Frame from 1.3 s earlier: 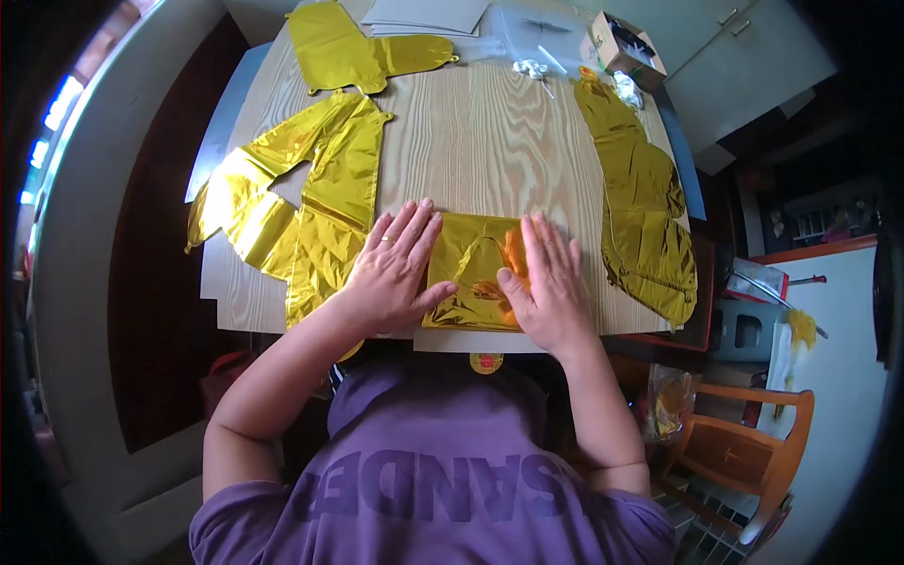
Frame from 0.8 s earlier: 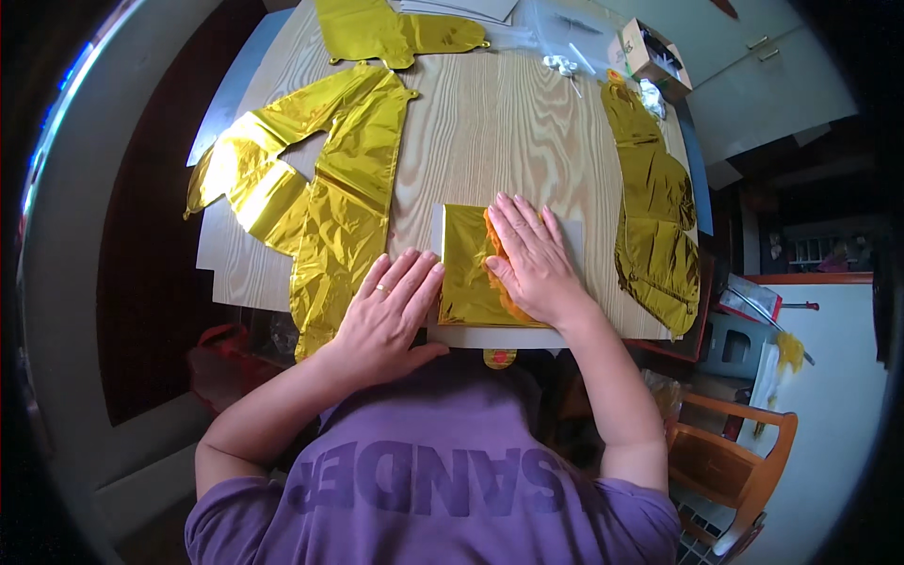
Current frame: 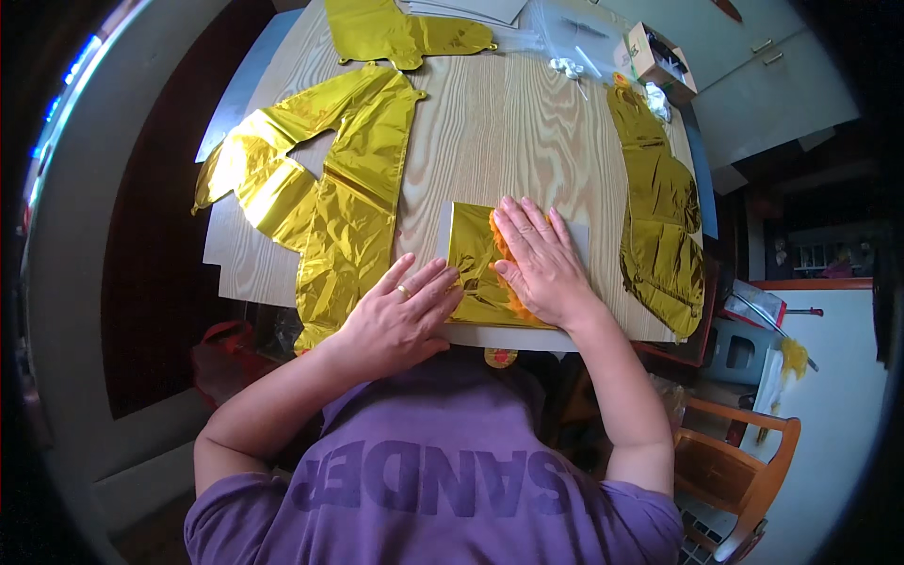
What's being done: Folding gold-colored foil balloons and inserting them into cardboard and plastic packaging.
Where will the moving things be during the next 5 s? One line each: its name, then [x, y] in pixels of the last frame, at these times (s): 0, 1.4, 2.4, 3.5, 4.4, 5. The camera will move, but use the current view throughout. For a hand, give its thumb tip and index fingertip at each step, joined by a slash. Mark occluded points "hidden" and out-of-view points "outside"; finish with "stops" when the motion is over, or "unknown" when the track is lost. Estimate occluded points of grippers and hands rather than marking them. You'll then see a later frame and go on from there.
gray cardboard backing card: [510, 285] [510, 285] [510, 285] [534, 288] [587, 144] [500, 237]

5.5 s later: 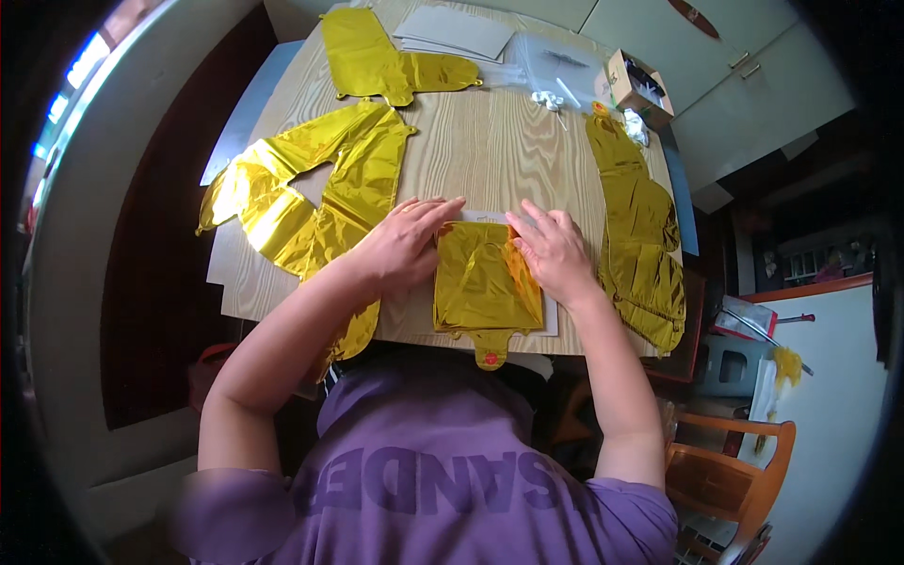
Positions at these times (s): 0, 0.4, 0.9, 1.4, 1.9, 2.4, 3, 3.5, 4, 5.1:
folded gold foil balloon: [487, 278] [490, 273] [490, 272] [491, 274] [491, 273] [502, 265] [503, 293] [512, 268] [503, 283] [481, 271]
small white ribbon roll: hidden hidden hidden hidden [539, 153] [525, 363] hidden hidden hidden hidden
left hand: [431, 251]/[459, 200] [444, 326]/[460, 303] [444, 333]/[467, 303] [434, 315]/[452, 288] [438, 312]/[456, 284] [451, 250]/[467, 241] [452, 265]/[467, 259] [455, 266]/[473, 256] [448, 345]/[486, 244] [470, 264]/[464, 198]
right hand: [518, 243]/[511, 216] [521, 249]/[515, 220] [523, 251]/[514, 222] [530, 209]/[528, 195] [541, 157]/[546, 160] [538, 368]/[541, 363] [508, 356]/[505, 341] [529, 270]/[551, 255] [519, 283]/[537, 240] [487, 289]/[505, 234]

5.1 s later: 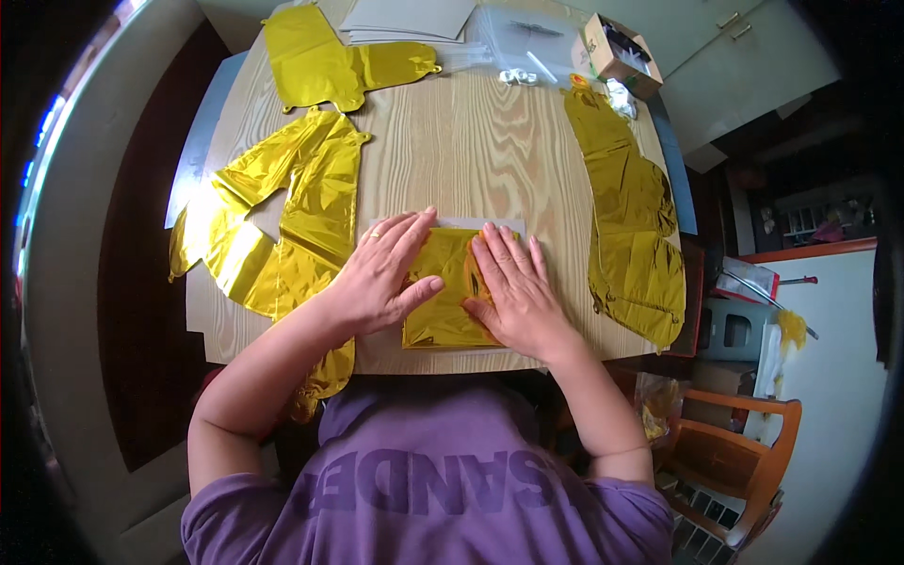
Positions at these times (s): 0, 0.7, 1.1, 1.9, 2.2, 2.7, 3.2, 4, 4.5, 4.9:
left hand: [440, 286]/[428, 210] [440, 284]/[452, 231] [437, 281]/[449, 226] [435, 260]/[444, 227] [436, 258]/[444, 230] [435, 260]/[447, 233] [437, 259]/[447, 234] [415, 261]/[400, 249] [405, 261]/[402, 234] [398, 257]/[394, 223]
right hand: [466, 302]/[479, 241] [515, 242]/[505, 233] [515, 257]/[493, 246] [509, 255]/[495, 244] [509, 254]/[500, 245] [501, 252]/[507, 257] [505, 245]/[510, 262] [508, 243]/[507, 261] [508, 245]/[514, 268] [504, 247]/[516, 253]

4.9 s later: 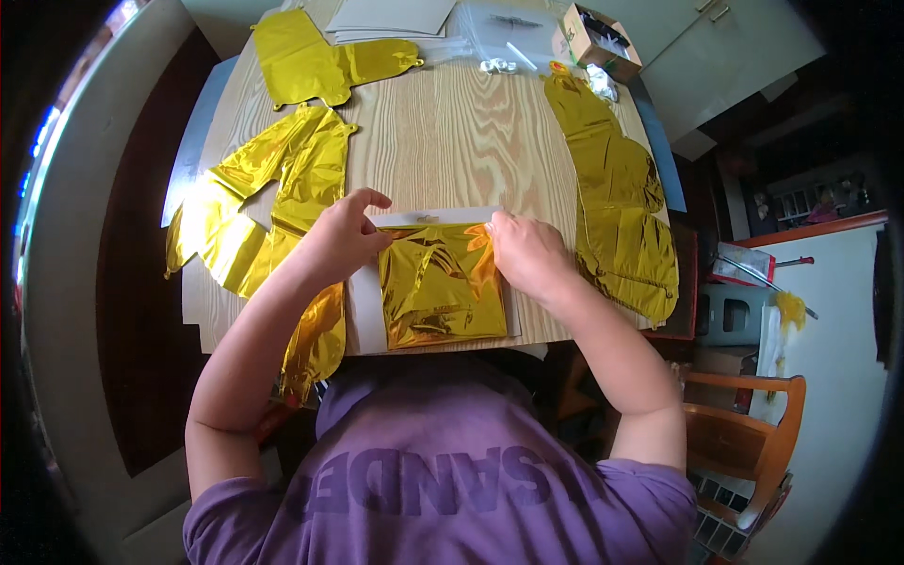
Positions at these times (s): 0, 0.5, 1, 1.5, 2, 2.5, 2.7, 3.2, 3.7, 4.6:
folded gold foil balloon: [442, 284] [442, 286] [436, 286] [429, 271] [437, 267] [437, 267] [439, 269] [433, 271] stops
left hand: [387, 241]/[382, 209] [386, 240]/[386, 201] [377, 240]/[382, 201] [369, 227]/[368, 187] [485, 292]/[447, 219] [480, 297]/[436, 215] [477, 295]/[432, 221] [380, 230]/[377, 200] [374, 224]/[385, 204] [379, 219]/[378, 192]
right hand: [492, 229]/[504, 235] [492, 234]/[498, 222] [448, 291]/[473, 224] [442, 275]/[468, 210] [448, 272]/[470, 208] [447, 274]/[467, 211] [447, 273]/[468, 210] [453, 271]/[474, 212] [457, 266]/[475, 211] [441, 272]/[459, 213]

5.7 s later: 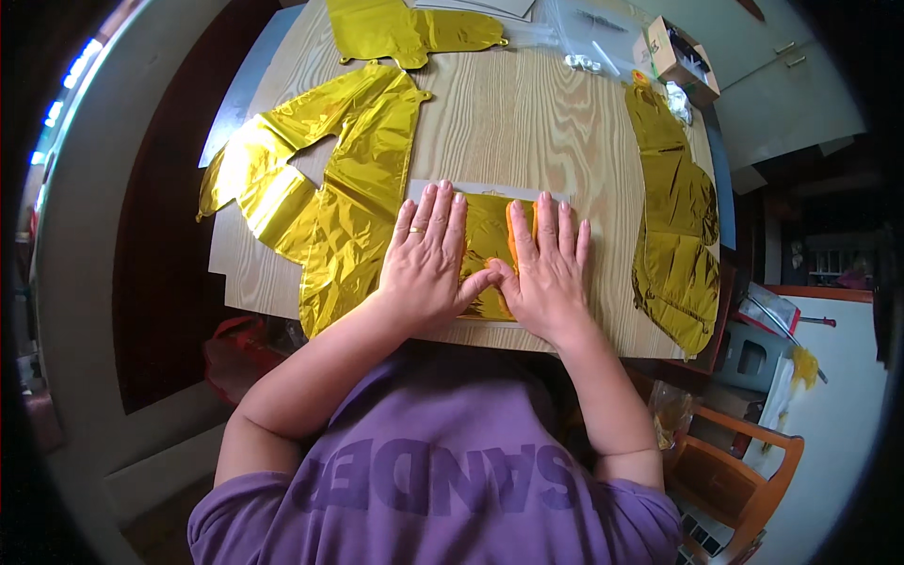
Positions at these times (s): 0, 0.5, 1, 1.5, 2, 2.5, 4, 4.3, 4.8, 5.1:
folded gold foil balloon: [482, 258] [485, 253] [485, 256] [493, 260] [500, 261] [501, 258] [495, 260] [489, 290] [488, 314] [507, 335]
gray cardboard backing card: [484, 257] [484, 257] [484, 257] [484, 257] [484, 257] [484, 257] [495, 259] [490, 291] [487, 311] [510, 330]
clear plastic bag with warning text: hidden hidden hidden hidden [588, 35] [586, 47] [501, 144] [515, 154] [501, 171] [501, 182]
right hand: [494, 262]/[518, 201] [537, 232]/[550, 184] [491, 261]/[523, 199] [548, 172]/[557, 151] [568, 59]/[566, 62] [582, 40]/[594, 46] [543, 214]/[554, 213] [515, 258]/[531, 223] [536, 391]/[524, 366] [536, 377]/[530, 374]

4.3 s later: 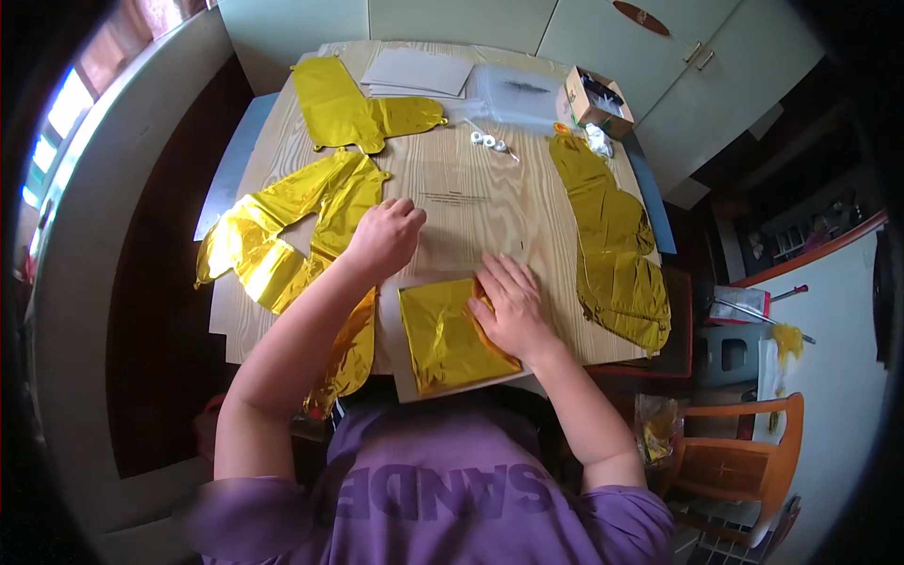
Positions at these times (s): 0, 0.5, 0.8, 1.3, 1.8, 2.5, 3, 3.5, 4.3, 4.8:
folded gold foil balloon: [456, 332] [459, 355] [479, 367] [476, 373] [496, 342] [495, 348] [496, 341] [484, 337] [446, 418] [458, 411]
gray cardboard backing card: [458, 332] [458, 353] [482, 364] [473, 373] [497, 341] [496, 347] [497, 339] [484, 334] [446, 414] [456, 405]
clear plastic bag with warning text: [460, 215] [450, 230] [452, 239] [461, 251] [473, 255] [471, 257] [479, 259] [478, 262] [455, 337] [456, 401]
left hand: [414, 230]/[416, 222] [426, 254]/[422, 245] [427, 263]/[424, 258] [438, 271]/[431, 266] [437, 288]/[437, 281] [435, 277]/[438, 265] [443, 295]/[455, 283] [444, 296]/[444, 273] [407, 369]/[427, 340] [385, 437]/[397, 424]
right hand: [473, 301]/[482, 269] [515, 412]/[501, 395] [512, 398]/[507, 398] [524, 384]/[518, 378] [529, 368]/[522, 366] [525, 376]/[521, 377] [523, 369]/[514, 371] [515, 368]/[503, 366] [563, 359]/[529, 351] [521, 431]/[507, 437]

